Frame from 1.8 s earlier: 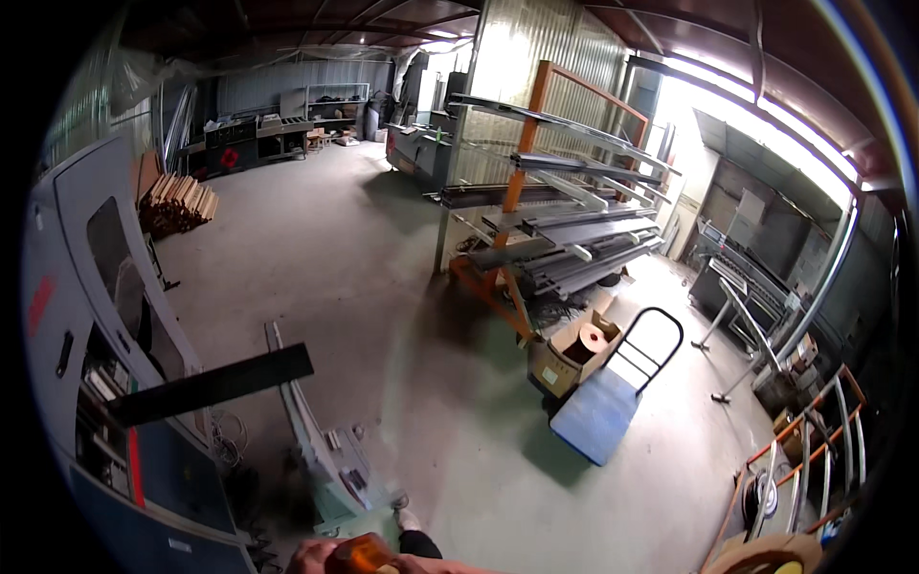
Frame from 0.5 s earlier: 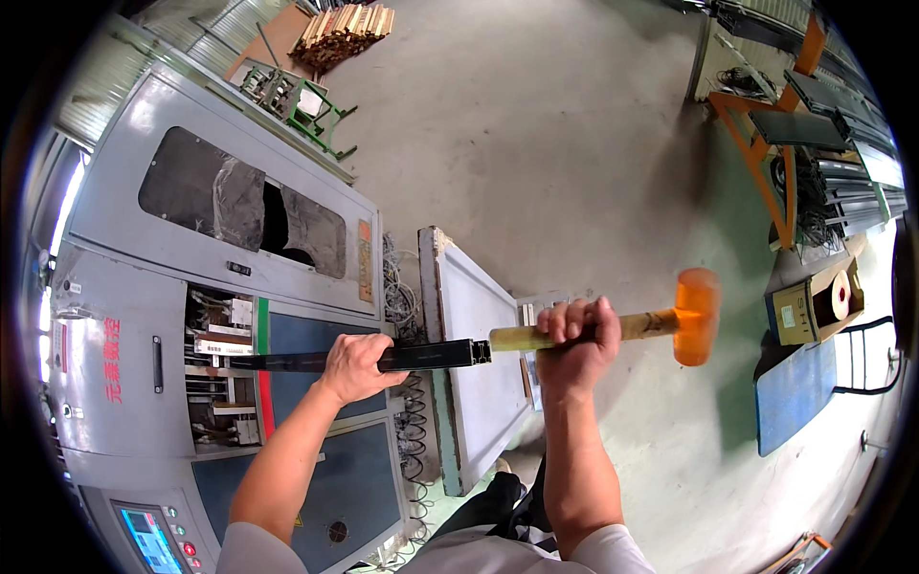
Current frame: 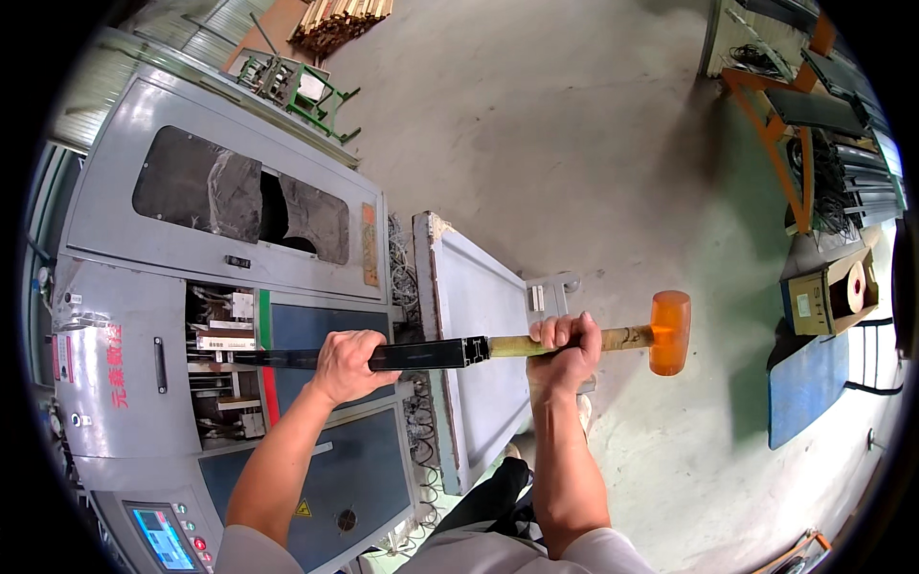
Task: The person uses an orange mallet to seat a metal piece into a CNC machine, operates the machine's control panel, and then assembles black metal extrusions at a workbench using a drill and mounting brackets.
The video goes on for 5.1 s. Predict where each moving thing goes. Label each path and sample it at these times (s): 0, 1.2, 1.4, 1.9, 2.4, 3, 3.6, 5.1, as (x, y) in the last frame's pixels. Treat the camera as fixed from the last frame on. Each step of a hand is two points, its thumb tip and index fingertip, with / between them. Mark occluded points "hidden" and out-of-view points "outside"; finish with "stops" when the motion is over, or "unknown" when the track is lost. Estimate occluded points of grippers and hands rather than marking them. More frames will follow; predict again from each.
orange mallet with wooden handle: (620, 339) (575, 363) (533, 394) (556, 369) (409, 568) hidden hidden outside
short black metal profile: (376, 357) (365, 345) (369, 339) (346, 321) (344, 298) (344, 298) (344, 298) hidden
left hand: (397, 373)/(378, 351) (406, 366)/(382, 346) (410, 362)/(385, 341) (434, 354)/(403, 315) outside/(441, 562) outside outside outside
right hand: (591, 311)/(576, 336) (557, 392)/(557, 398) (529, 418)/(528, 432) (562, 355)/(563, 383) outside outside (209, 568)/(203, 569) outside

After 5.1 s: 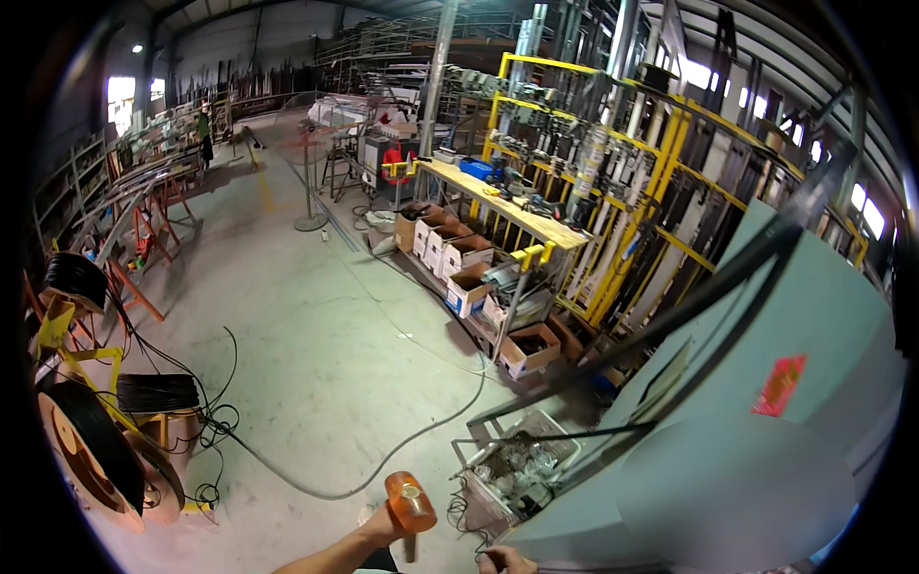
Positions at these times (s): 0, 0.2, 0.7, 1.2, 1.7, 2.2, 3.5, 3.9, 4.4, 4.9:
orange mallet with wooden handle: (411, 514) (386, 458) (344, 357) (377, 209) (483, 238) (546, 208) (565, 230) stops
long black metal extrusions: (668, 323) (668, 323) (668, 323) (668, 323) (668, 323) (668, 323) (700, 316) (684, 325) (609, 181) (481, 127)
left hand: (427, 524)/(425, 510) (399, 464)/(410, 459) (337, 344)/(341, 349) (367, 201)/(367, 205) (488, 242)/(484, 243) (552, 208)/(552, 208) (524, 251)/(522, 254) (510, 258)/(508, 262) (492, 252)/(499, 257) (470, 192)/(475, 194)
right hand: (481, 560)/(491, 549) (413, 506)/(429, 485) (382, 401)/(396, 382) (413, 250)/(409, 265) (491, 251)/(502, 256) (546, 238)/(537, 241) (639, 364)/(642, 395) (628, 369)/(628, 395) (544, 236)/(554, 253) (467, 145)/(490, 154)

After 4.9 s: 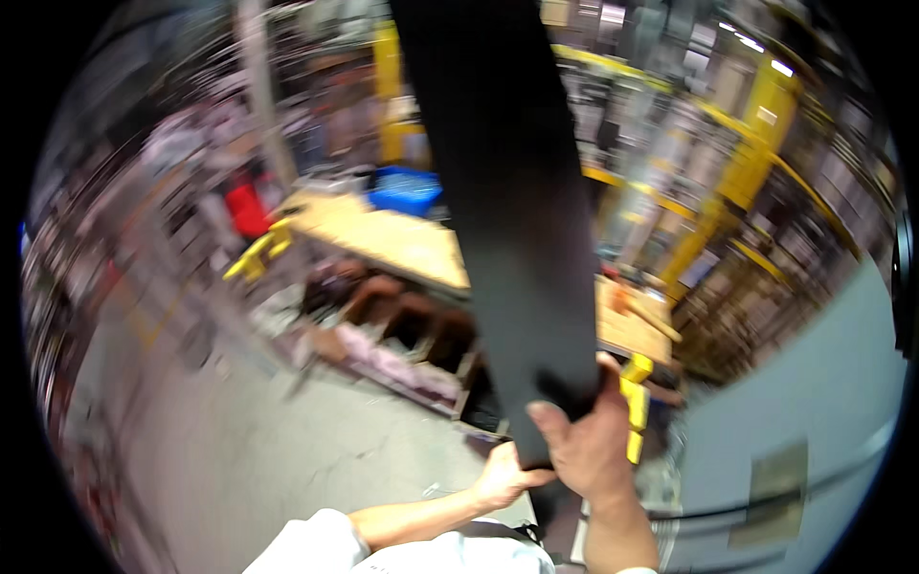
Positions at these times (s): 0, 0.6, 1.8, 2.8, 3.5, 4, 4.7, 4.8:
long black metal extrusions: (520, 258) (346, 343) (339, 343) (361, 330) (365, 334) (376, 341) (461, 406) (462, 403)
left hand: (553, 474)/(553, 454) (389, 371)/(398, 369) (331, 337)/(339, 338) (355, 345)/(364, 353) (356, 352)/(361, 355) (340, 318)/(337, 309) (327, 332)/(334, 318) (327, 331)/(334, 317)
right hand: (525, 413)/(582, 355) (507, 470)/(533, 414) (496, 404)/(496, 364) (487, 369)/(483, 360) (468, 348)/(489, 350) (487, 414)/(482, 382) (455, 402)/(460, 374) (454, 399)/(458, 372)

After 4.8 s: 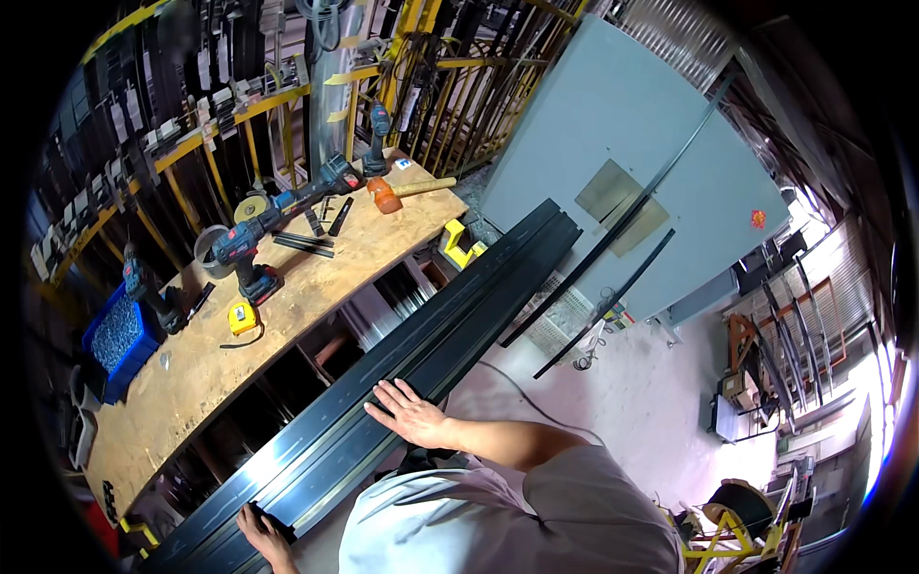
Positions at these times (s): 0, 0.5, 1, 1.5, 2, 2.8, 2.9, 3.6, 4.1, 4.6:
long black metal extrusions: (366, 402) (367, 410) (327, 451) (310, 445) (263, 498) (204, 542) (207, 547) (200, 554) (199, 544) (204, 546)
left hand: (261, 520)/(245, 505) (263, 515)/(247, 503) (271, 512)/(257, 501) (273, 499)/(261, 490) (280, 516)/(263, 508) outside unknown
right hand: (395, 421)/(367, 403) (400, 416)/(375, 398) (415, 430)/(372, 394) (411, 411)/(371, 374) (338, 487)/(292, 461) (281, 547)/(237, 512) (280, 551)/(235, 514) (283, 552)/(236, 507) (286, 536)/(236, 496) (288, 542)/(237, 501)

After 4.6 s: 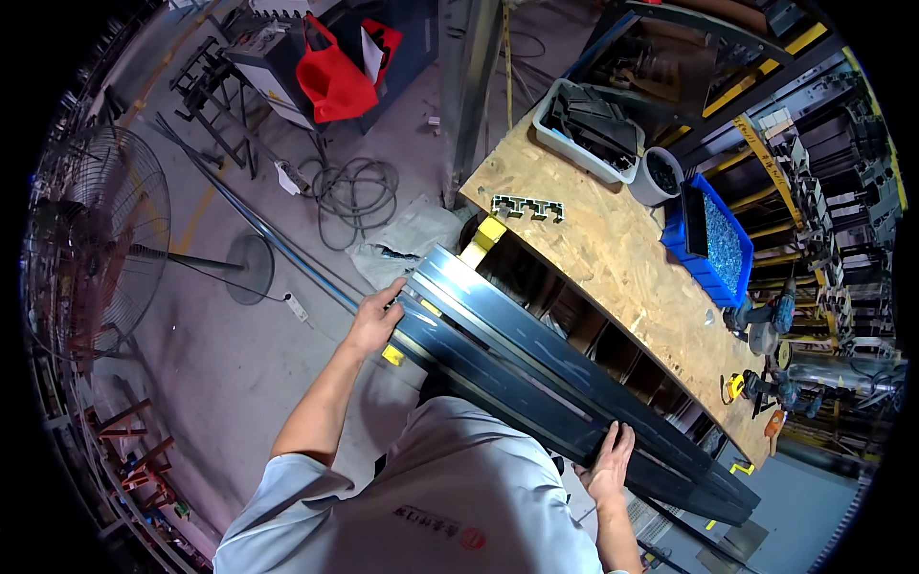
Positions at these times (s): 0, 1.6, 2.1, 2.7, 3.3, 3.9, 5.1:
long black metal extrusions: (538, 380) (555, 392) (558, 390) (566, 397) (563, 400) (569, 385) (569, 385)
stack of dark flat plates: (597, 119) (597, 119) (597, 119) (597, 131) (593, 101) (502, 183) (481, 338)
bunch of wooden and dark strips: hidden hidden hidden (642, 128) (642, 128) (642, 128) (637, 106)
left hand: (398, 306)/(401, 280) (392, 303)/(398, 281) (459, 225)/(460, 186) (561, 124)/(578, 97) (575, 96)/(585, 87) (458, 220)/(484, 161) (446, 364)/(460, 313)
right hand: (581, 468)/(620, 424) (562, 400)/(611, 377) (559, 403)/(609, 379) (551, 408)/(601, 383) (551, 407)/(600, 382) (567, 386)/(611, 357) (632, 143)/(640, 124)

